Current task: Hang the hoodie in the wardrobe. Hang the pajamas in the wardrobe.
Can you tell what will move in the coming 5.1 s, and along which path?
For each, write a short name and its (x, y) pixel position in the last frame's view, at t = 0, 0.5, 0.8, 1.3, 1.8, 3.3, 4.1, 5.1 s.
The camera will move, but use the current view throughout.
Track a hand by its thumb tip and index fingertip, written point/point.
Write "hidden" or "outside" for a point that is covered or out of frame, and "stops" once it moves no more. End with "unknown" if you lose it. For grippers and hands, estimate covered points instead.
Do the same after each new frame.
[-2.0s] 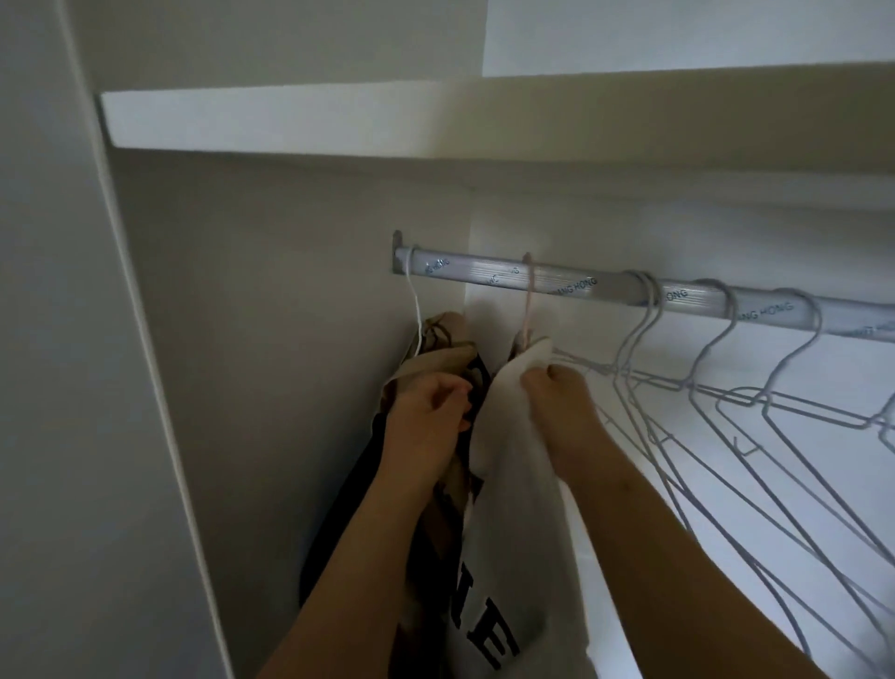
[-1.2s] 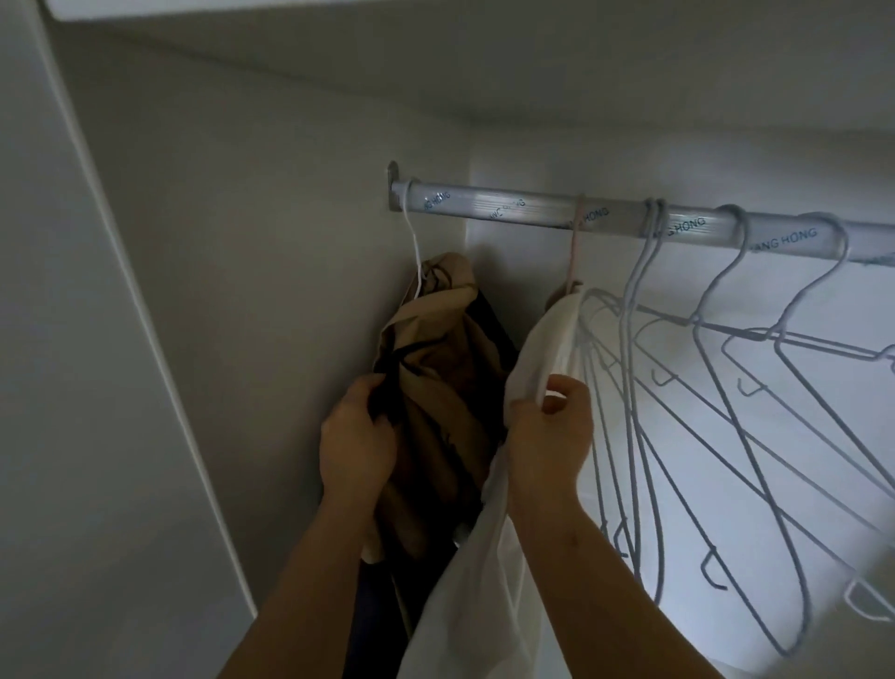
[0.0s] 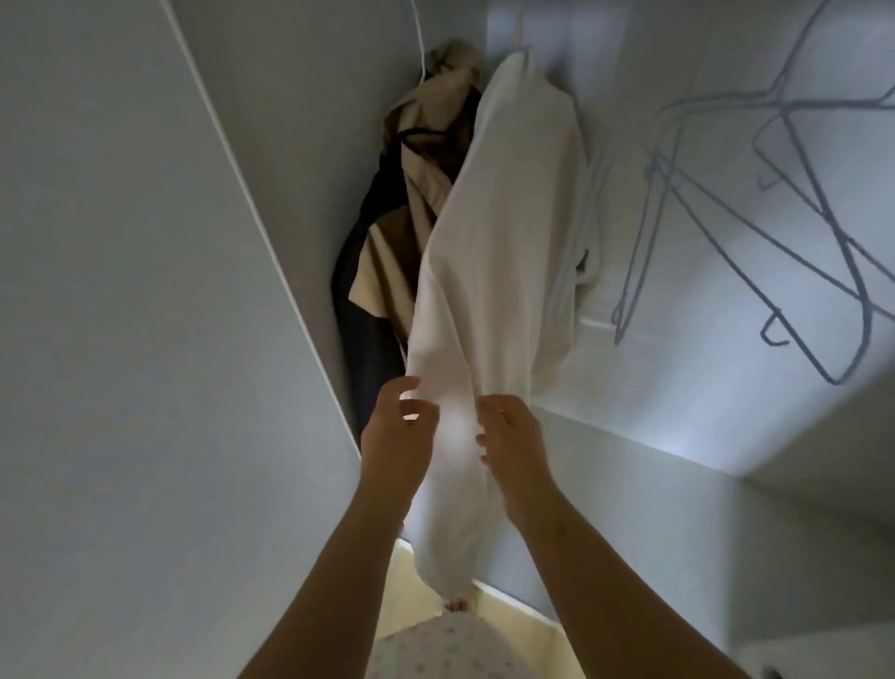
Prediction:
white hoodie: (489, 280) (482, 321) (482, 321) (482, 321) hidden hidden hidden hidden
left hand: (429, 401)/(418, 376) (487, 651)/(498, 648) outside unknown
right hand: (480, 400)/(472, 409) outside outside unknown

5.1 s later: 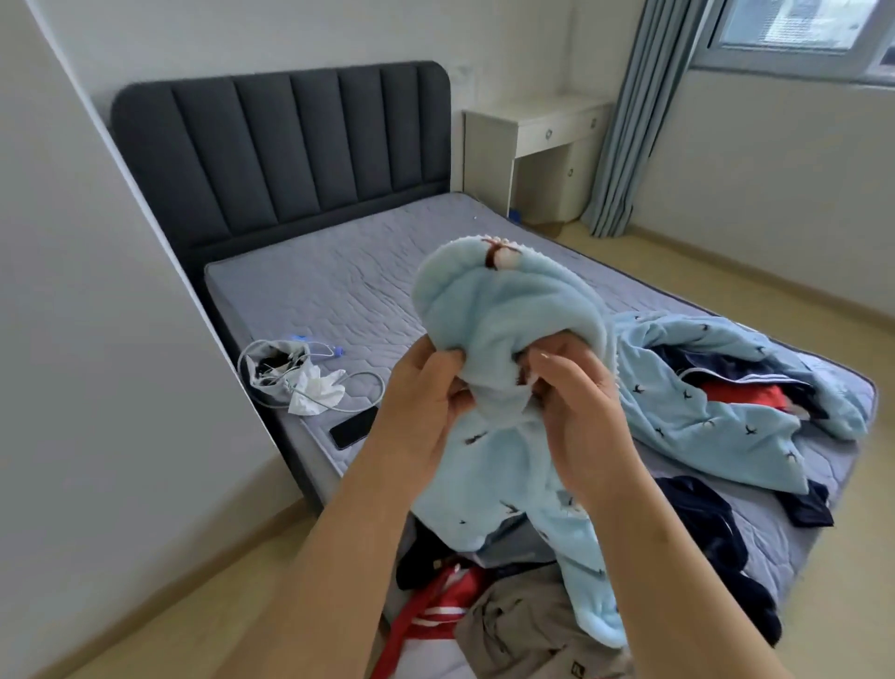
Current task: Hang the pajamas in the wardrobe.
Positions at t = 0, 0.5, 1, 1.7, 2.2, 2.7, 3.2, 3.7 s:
light blue fleece pajama top: (515, 406) (496, 575) (503, 569) (508, 529) (496, 441) (448, 477) (343, 597) outside
left hand: (463, 359)/(486, 328) (501, 566)/(510, 568) (507, 542)/(515, 484) (516, 484)/(500, 444) (428, 314)/(448, 316) (357, 375)/(368, 373) (172, 611)/(177, 642) unknown
right hand: (526, 356)/(513, 350) (529, 537)/(530, 544) (558, 554)/(524, 544) (575, 472)/(565, 451) (560, 364)/(573, 336) (520, 381)/(520, 348) (299, 534)/(308, 557) outside

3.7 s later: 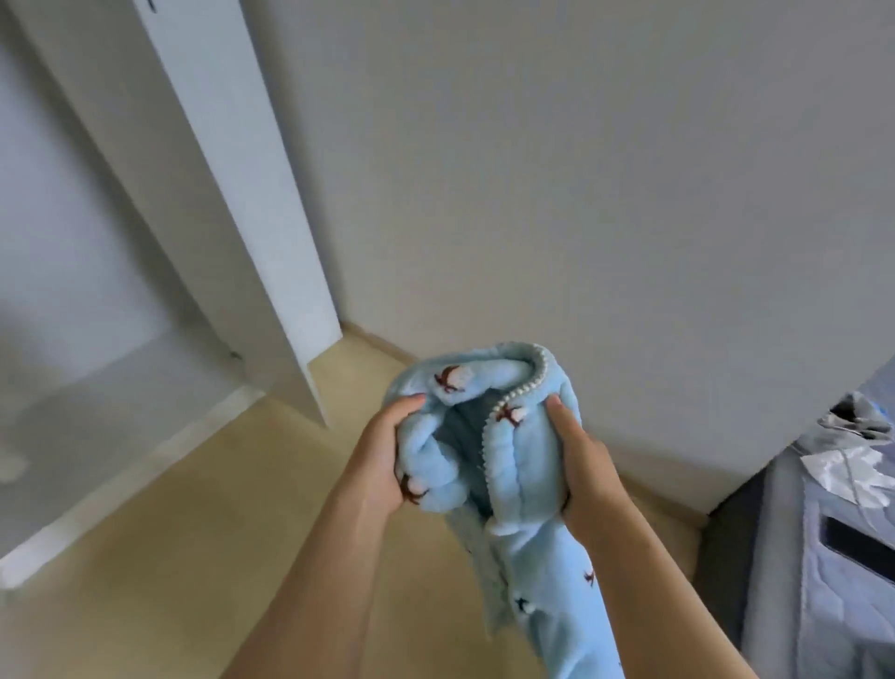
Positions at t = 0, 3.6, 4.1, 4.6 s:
light blue fleece pajama top: (503, 483) outside outside outside
left hand: (427, 395)/(451, 423) outside unknown
right hand: (546, 393)/(524, 422) outside outside outside

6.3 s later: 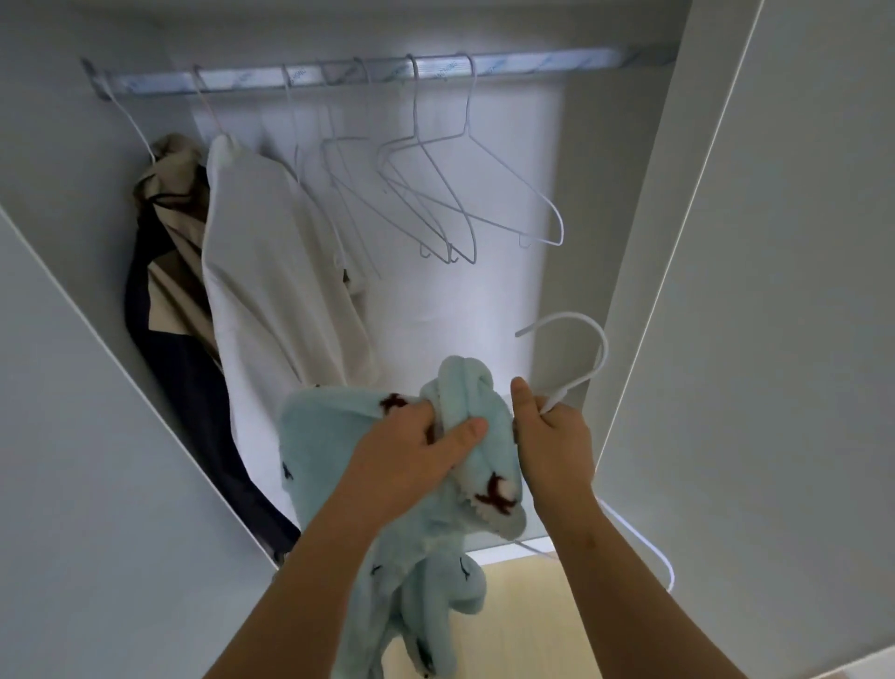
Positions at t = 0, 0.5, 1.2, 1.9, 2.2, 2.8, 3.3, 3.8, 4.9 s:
light blue fleece pajama top: (406, 511) (454, 518) (392, 527) (401, 545) (416, 555) (383, 552) (399, 562) (405, 541) (446, 539)
white wire hanger: (538, 469) (542, 436) (503, 394) (400, 435) (400, 438) (367, 449) (375, 467) (358, 363) (441, 344)
left hand: (486, 412)/(460, 442) (490, 398)/(447, 382) (434, 362)/(383, 364) (289, 437)/(297, 434) (316, 440)/(330, 434) (341, 420)/(314, 415) (370, 471)/(354, 461) (387, 416)/(372, 390) (340, 388)/(340, 371)
right hand: (519, 371)/(509, 428) (585, 365)/(575, 373) (478, 523)/(510, 505) (610, 424)/(521, 436) (612, 403)/(539, 432) (548, 460)/(547, 465) (529, 436)/(544, 426) (425, 532)/(420, 525) (465, 459)/(487, 448)

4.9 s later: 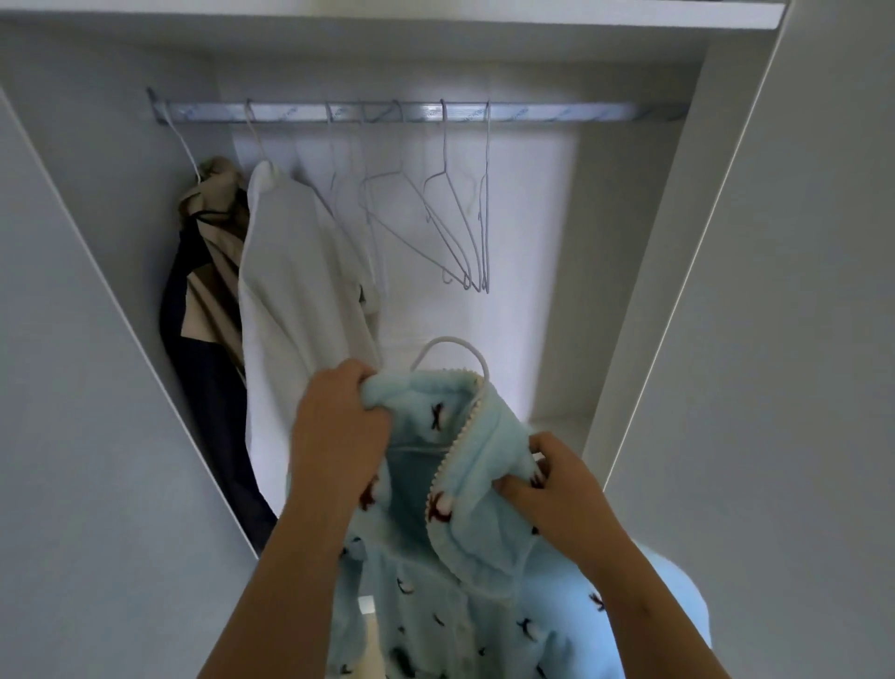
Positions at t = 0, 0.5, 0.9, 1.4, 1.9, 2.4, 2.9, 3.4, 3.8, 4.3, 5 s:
white hoodie: (301, 301) (301, 301) (301, 301) (301, 301) (301, 301) (301, 301) (301, 301) (235, 222) (246, 228) (249, 241) (272, 264)
light blue fleece pajama top: (468, 546) (478, 549) (448, 537) (470, 580) (469, 567) (460, 494) (383, 410) (372, 342) (386, 316) (380, 324) (394, 325)
white wire hanger: (468, 361) (510, 360) (497, 410) (517, 421) (539, 411) (490, 337) (373, 220) (298, 145) (294, 117) (295, 138) (320, 138)
left hand: (375, 396)/(377, 381) (457, 442)/(441, 429) (379, 371)/(388, 377) (441, 438)/(444, 460) (450, 407)/(449, 433) (385, 350)/(400, 363) (280, 258)/(286, 256) (255, 203)/(261, 195) (270, 218)/(256, 196) (264, 241)/(258, 201) (269, 252)/(262, 217)
right hand: (487, 471)/(509, 462) (527, 440)/(534, 467) (511, 437)/(512, 473) (547, 441)/(540, 473) (508, 452)/(513, 459) (476, 380)/(479, 394) (343, 317)/(336, 305) (307, 215)/(310, 201) (305, 178)/(309, 159) (303, 197)/(312, 179) (329, 221)/(339, 199)

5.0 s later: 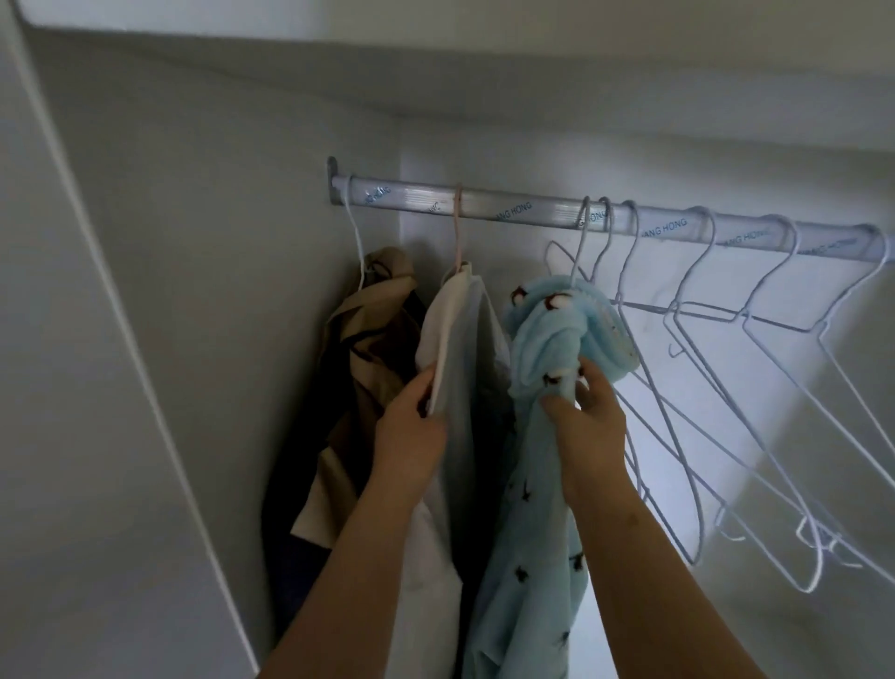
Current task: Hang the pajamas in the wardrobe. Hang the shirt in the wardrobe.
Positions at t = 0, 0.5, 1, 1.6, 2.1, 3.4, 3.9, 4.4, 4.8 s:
white hoodie: (454, 469) (476, 555) (452, 624) (452, 624) hidden hidden hidden hidden hidden
light blue fleece pajama top: (543, 469) (527, 499) (516, 506) (516, 506) hidden hidden hidden hidden hidden
white wire hanger: (578, 266) (594, 277) hidden hidden hidden hidden hidden hidden hidden
left hand: (438, 413)/(438, 354) (464, 572)/(425, 509) outside unknown
right hand: (546, 388)/(565, 349) (571, 577)/(583, 530) outside unknown

